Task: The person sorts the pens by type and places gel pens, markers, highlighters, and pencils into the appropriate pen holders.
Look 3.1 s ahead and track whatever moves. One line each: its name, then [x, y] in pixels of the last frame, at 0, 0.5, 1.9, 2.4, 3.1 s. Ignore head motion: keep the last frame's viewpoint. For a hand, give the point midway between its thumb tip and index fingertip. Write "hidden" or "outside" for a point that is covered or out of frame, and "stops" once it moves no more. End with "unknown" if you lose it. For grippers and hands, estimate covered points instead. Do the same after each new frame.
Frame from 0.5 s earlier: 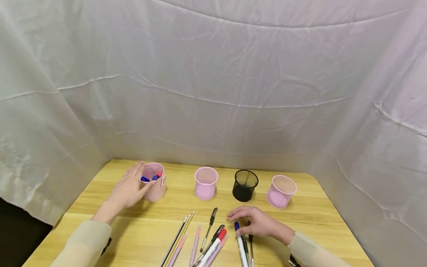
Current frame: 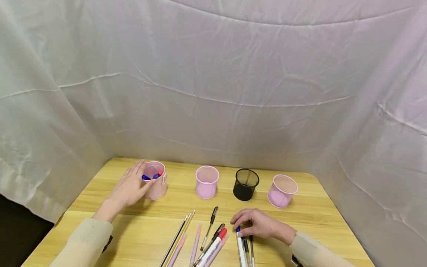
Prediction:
white marker with blue cap: [240, 248] [241, 244] [230, 245] [231, 242] [232, 229]
right hand: [236, 232] [237, 231] [238, 235] [238, 230] [237, 217]

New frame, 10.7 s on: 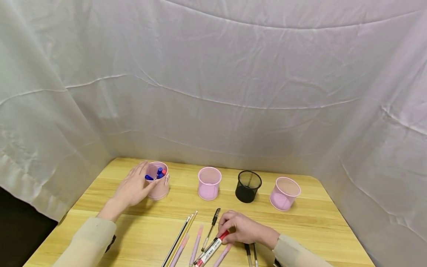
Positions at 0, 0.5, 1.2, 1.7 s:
white marker with red cap: [213, 248] [213, 247] [212, 239] [211, 224]
right hand: [221, 241] [221, 239] [222, 227] [218, 209]

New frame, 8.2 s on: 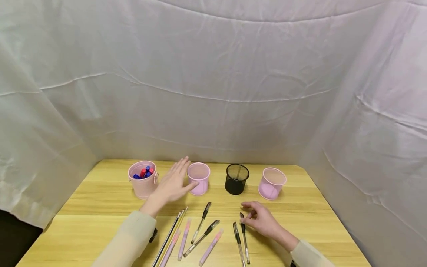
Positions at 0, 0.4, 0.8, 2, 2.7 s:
black gel pen with clear barrel: [245, 238] [245, 238] [246, 237] [248, 228] [235, 201]
right hand: [242, 212] [241, 216] [240, 216] [241, 207] [236, 184]

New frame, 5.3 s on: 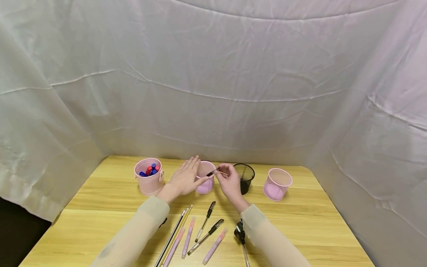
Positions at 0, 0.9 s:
right hand: [218, 169] [229, 170]

